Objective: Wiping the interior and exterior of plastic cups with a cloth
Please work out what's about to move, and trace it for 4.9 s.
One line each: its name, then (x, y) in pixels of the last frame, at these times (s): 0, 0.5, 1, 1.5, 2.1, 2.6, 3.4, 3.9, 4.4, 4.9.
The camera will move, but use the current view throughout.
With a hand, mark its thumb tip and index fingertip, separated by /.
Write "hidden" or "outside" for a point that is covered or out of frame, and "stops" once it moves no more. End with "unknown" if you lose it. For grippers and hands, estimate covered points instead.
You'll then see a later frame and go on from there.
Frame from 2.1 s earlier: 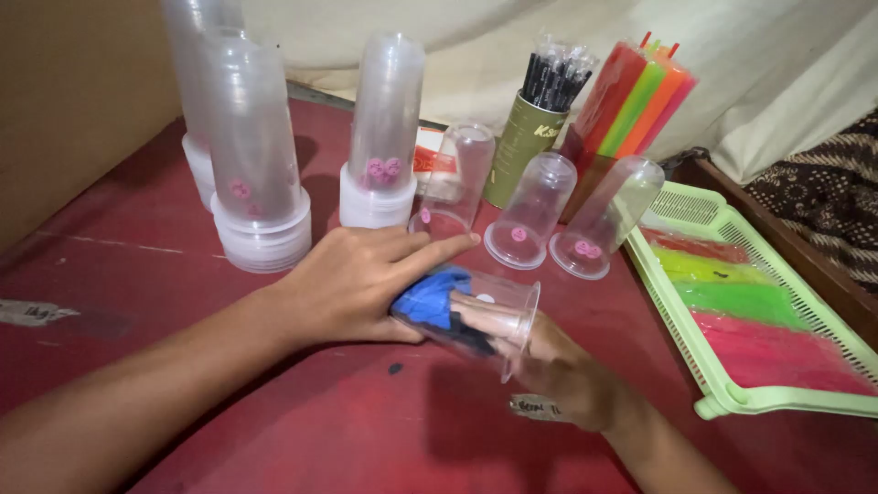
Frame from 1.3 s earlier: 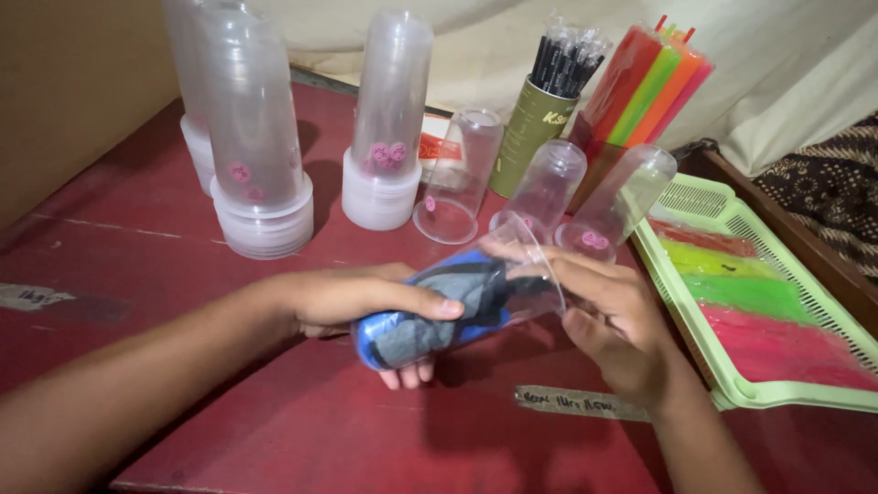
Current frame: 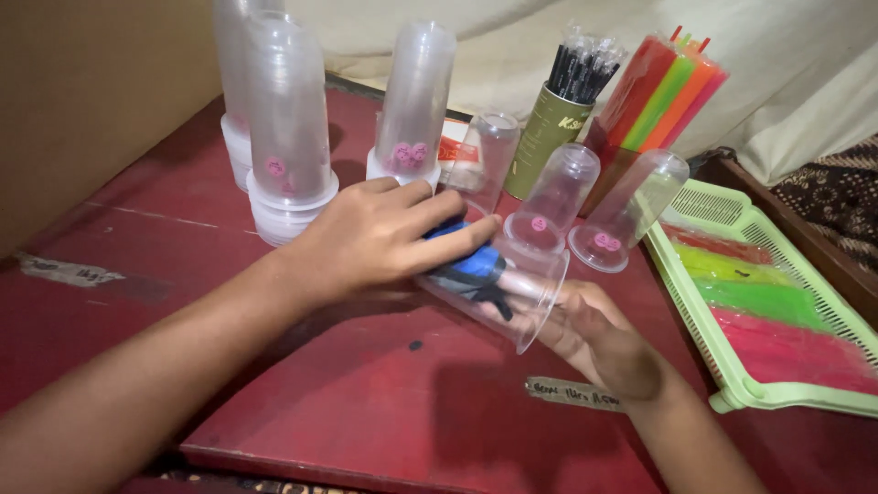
clear plastic cup with pink sticker: (491, 279) (448, 307) (478, 309) (488, 271) (476, 252) (474, 254) (497, 210) (500, 181) (492, 249) (658, 194)
blue and gray cloth: (464, 268) (432, 313) (470, 300) (522, 260) (535, 260) (543, 272) (607, 307) (565, 336) stops
left hand: (449, 236)/(489, 218) (445, 344)/(451, 337) (455, 360)/(445, 302) (460, 292)/(484, 212) (449, 287)/(470, 209) (446, 292)/(474, 194) (467, 241)/(425, 109) (475, 217)/(446, 127) (511, 306)/(500, 177) (470, 288)/(463, 252)
right hand: (569, 300)/(501, 278) (511, 344)/(485, 339) (486, 346)/(458, 319) (593, 301)/(533, 267) (540, 285)/(562, 196) (614, 303)/(595, 281) (531, 325)/(547, 311) (548, 276)/(573, 261) (501, 287)/(539, 220) (632, 244)/(702, 148)

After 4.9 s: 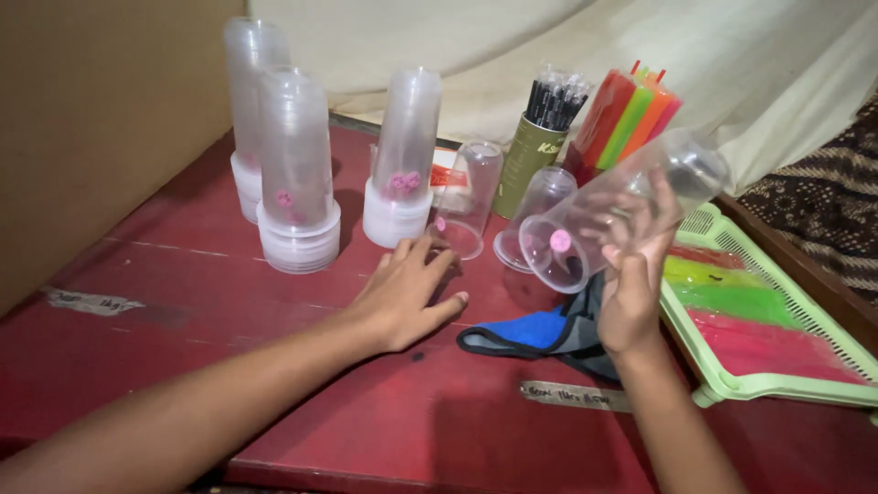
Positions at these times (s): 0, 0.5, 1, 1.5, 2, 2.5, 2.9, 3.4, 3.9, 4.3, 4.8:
clear plastic cup with pink sticker: (624, 209) (622, 217) (672, 194) (593, 139) (479, 159) (466, 193) (466, 196) (464, 196) (436, 179) stops
stack of clear plastic cups: (295, 172) (295, 172) (295, 172) (295, 172) (295, 172) (295, 172) (295, 172) (295, 172) (295, 172) (295, 172) (312, 167)
left hand: (463, 301)/(456, 269) (471, 308)/(453, 276) (478, 322)/(467, 281) (479, 316)/(475, 274) (475, 314)/(467, 269) (469, 309)/(464, 273) (462, 307)/(462, 276) (462, 304)/(464, 266) (453, 302)/(449, 275) (445, 293)/(436, 282) (417, 363)/(447, 354)
right hand: (605, 252)/(657, 168) (599, 231)/(646, 178) (633, 219)/(696, 172) (595, 147)/(687, 82) (492, 159)/(496, 96) (478, 176)/(491, 144) (478, 183)/(490, 149) (474, 155)/(488, 151) (412, 153)/(421, 94) (289, 42)/(314, 4) (314, 120)/(302, 53)

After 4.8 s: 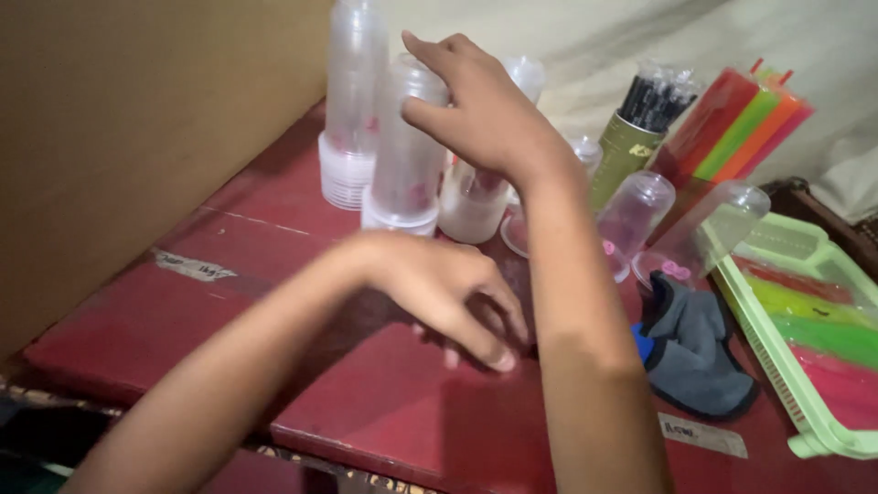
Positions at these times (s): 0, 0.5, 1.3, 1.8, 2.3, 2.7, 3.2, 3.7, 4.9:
tall stack of clear plastic cups: (354, 107) (354, 107) (357, 88) (326, 46) (374, 8) (393, 2) (421, 3) (411, 1) (515, 171)
stack of clear plastic cups: (409, 154) (401, 158) (389, 163) stops
left hand: (504, 367)/(525, 358) (245, 51)/(272, 68) (361, 150)/(348, 117) (345, 81)/(320, 50) (405, 86)/outside (417, 98)/outside (410, 78)/outside (419, 76)/outside (249, 60)/(276, 54)
right hand: (415, 105)/(407, 35) (391, 116)/(401, 38) (396, 86)/(431, 8) (382, 57)/outside (339, 82)/outside (371, 22)/outside outside (360, 49)/outside (463, 284)/(484, 197)

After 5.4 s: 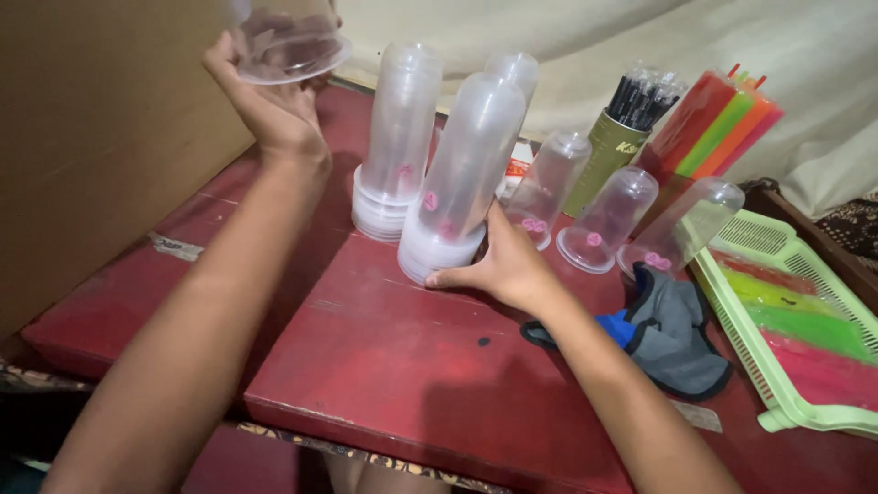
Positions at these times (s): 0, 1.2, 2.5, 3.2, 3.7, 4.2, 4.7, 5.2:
blue and gray cloth: (656, 332) (656, 332) (687, 304) (688, 294) (703, 295) (697, 305) stops
tall stack of clear plastic cups: (461, 181) (454, 162) stops
clear plastic cup with pink sticker: (285, 27) (597, 189) (565, 246) (568, 266) (569, 268) (572, 254) (565, 234) (564, 232)
left hand: (224, 39)/(279, 22) (506, 211)/(490, 151) (554, 295)/(523, 231) (545, 328)/(517, 254) (549, 335)/(522, 260) (563, 333)/(561, 223) (564, 305)/(555, 189) (558, 281)/(554, 185)
right hand: (427, 282)/(461, 192) (547, 343)/(529, 270) (584, 276)/(592, 260) (601, 267)/(604, 254) (623, 263)/(629, 241) (554, 305)/(542, 286) (584, 303)/(576, 294) (576, 299)/(579, 289)

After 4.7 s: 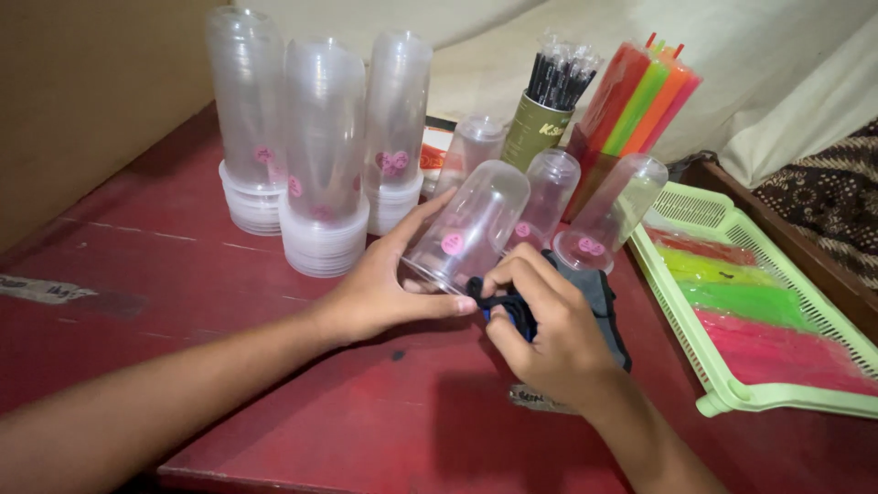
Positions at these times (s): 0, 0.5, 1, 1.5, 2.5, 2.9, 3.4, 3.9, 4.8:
blue and gray cloth: (562, 309) (552, 310) (548, 308) (544, 304) (541, 322) (543, 311) (551, 312) (553, 310) (567, 308)
clear plastic cup with pink sticker: (471, 229) (466, 227) (478, 258) (484, 261) (466, 234) (468, 236) (472, 250) (484, 255) (493, 279)
left hand: (473, 308)/(460, 181) (459, 283)/(456, 176) (467, 330)/(477, 218) (470, 343)/(478, 212) (467, 297)/(457, 183) (475, 314)/(464, 185) (463, 334)/(479, 213) (462, 343)/(491, 224) (471, 364)/(500, 240)
right hand: (498, 303)/(486, 295) (488, 299)/(486, 289) (523, 258)/(518, 246) (526, 256)/(518, 236) (504, 314)/(494, 295) (489, 310)/(477, 295) (474, 316)/(463, 305) (470, 317)/(462, 299) (581, 238)/(575, 224)

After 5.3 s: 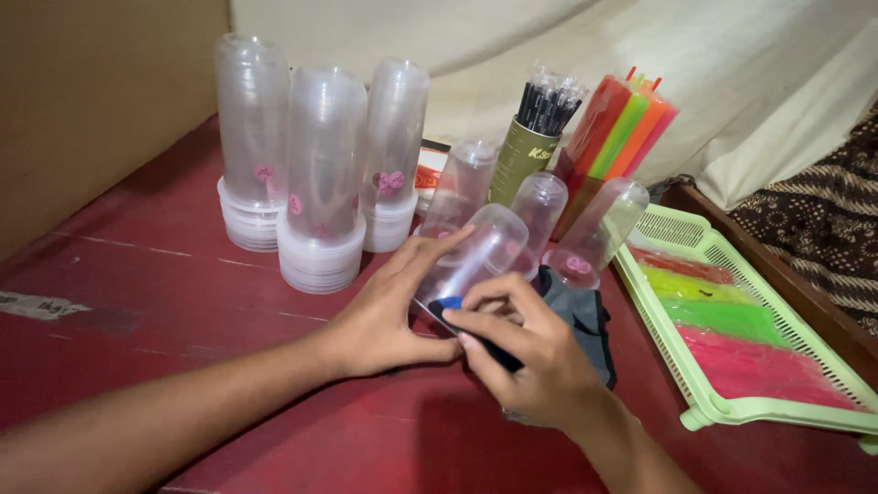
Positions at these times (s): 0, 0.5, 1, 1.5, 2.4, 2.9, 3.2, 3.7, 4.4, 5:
blue and gray cloth: (545, 324) (546, 322) (532, 329) (560, 324) (536, 331) (544, 326) (533, 331) (544, 335) (537, 348) (539, 343)
clear plastic cup with pink sticker: (472, 266) (465, 257) (477, 283) (476, 267) (483, 278) (484, 284) (470, 255) (467, 244) (456, 233) (463, 232)
left hand: (458, 346)/(473, 231) (461, 340)/(460, 217) (459, 366)/(481, 240) (461, 351)/(473, 224) (461, 357)/(478, 229) (466, 360)/(477, 227) (464, 330)/(454, 209) (472, 332)/(446, 196) (454, 303)/(428, 188) (454, 305)/(426, 185)
right hand: (464, 334)/(446, 314) (465, 331)/(453, 307) (524, 280)/(518, 264) (479, 308)/(463, 293) (520, 283)/(514, 269) (556, 264)/(557, 251) (497, 293)/(487, 276) (492, 313)/(466, 309) (503, 307)/(488, 303) (495, 308)/(506, 299)

